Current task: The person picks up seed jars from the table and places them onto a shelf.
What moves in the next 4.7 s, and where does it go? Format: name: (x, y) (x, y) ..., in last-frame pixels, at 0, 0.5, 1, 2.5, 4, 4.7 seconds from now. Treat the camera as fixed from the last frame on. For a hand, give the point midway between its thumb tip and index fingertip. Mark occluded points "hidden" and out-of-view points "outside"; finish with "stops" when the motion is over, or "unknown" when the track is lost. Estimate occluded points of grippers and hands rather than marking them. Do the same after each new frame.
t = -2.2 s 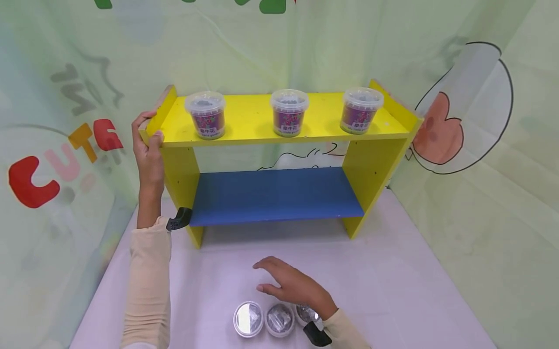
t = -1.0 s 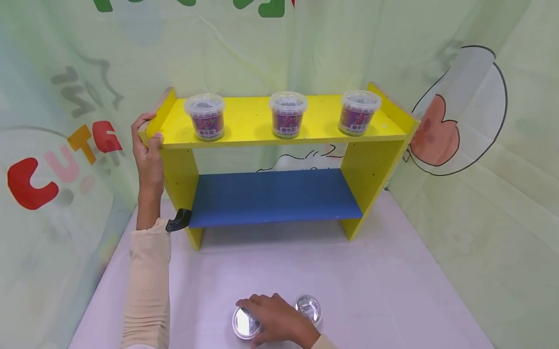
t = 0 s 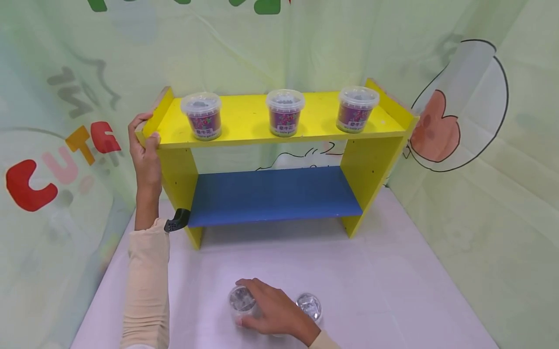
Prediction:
small clear-lidded seed jar: (244, 303) (245, 286) (248, 270) (241, 224) (224, 208) (224, 206)
right hand: (250, 300) (253, 276) (257, 263) (252, 221) (241, 209) (241, 207)

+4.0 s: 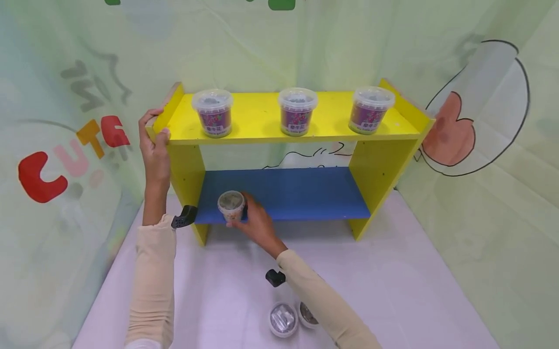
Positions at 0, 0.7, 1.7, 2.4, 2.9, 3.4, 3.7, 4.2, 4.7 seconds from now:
right hand: (248, 208) (248, 205) (248, 208) (255, 220) (263, 227) (271, 232) (272, 243) (274, 275) (278, 299)

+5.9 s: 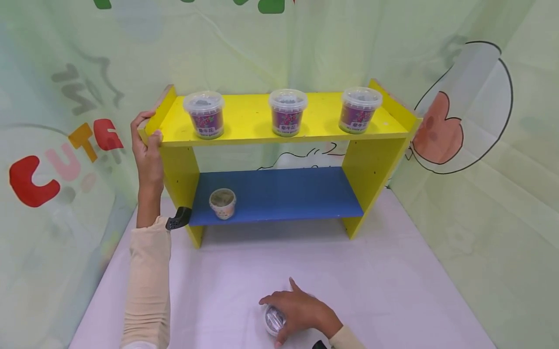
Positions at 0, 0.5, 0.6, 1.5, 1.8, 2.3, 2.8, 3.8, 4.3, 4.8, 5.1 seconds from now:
small clear-lidded seed jar: (277, 320) (276, 319) (276, 318) (269, 294) (274, 276) (279, 268) (282, 255) (285, 231) (284, 216) (282, 209) (282, 207)
right hand: (280, 323) (281, 322) (280, 322) (276, 290) (278, 270) (283, 262) (290, 248) (298, 229) (298, 214) (298, 208) (297, 206)

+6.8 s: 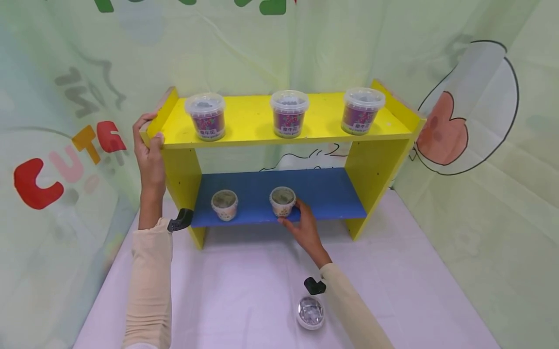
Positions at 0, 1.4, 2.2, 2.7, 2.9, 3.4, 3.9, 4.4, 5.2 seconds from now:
small clear-lidded seed jar: (310, 313) (310, 313) (310, 313) (310, 313) (310, 313) (312, 312) (311, 311) (310, 300) (317, 286)
right hand: (299, 208) (306, 251) (307, 289) (314, 295) (315, 297) (316, 308) (318, 312) (318, 297) (323, 280)

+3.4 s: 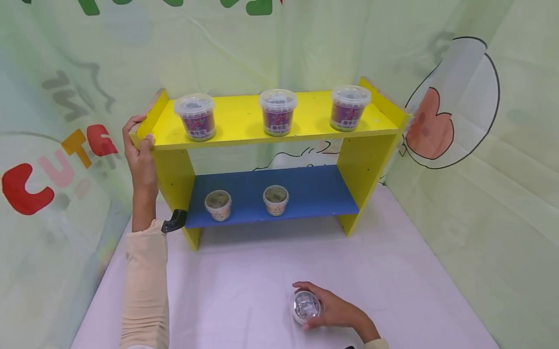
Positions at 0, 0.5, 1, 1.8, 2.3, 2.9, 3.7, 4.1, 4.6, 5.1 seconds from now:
small clear-lidded seed jar: (307, 307) (306, 306) (305, 295) (311, 282) (315, 273) (320, 254) (331, 225) (335, 214) (335, 204) (332, 198)
right hand: (311, 303) (313, 307) (312, 292) (317, 275) (322, 268) (331, 250) (343, 223) (347, 212) (348, 202) (346, 198)

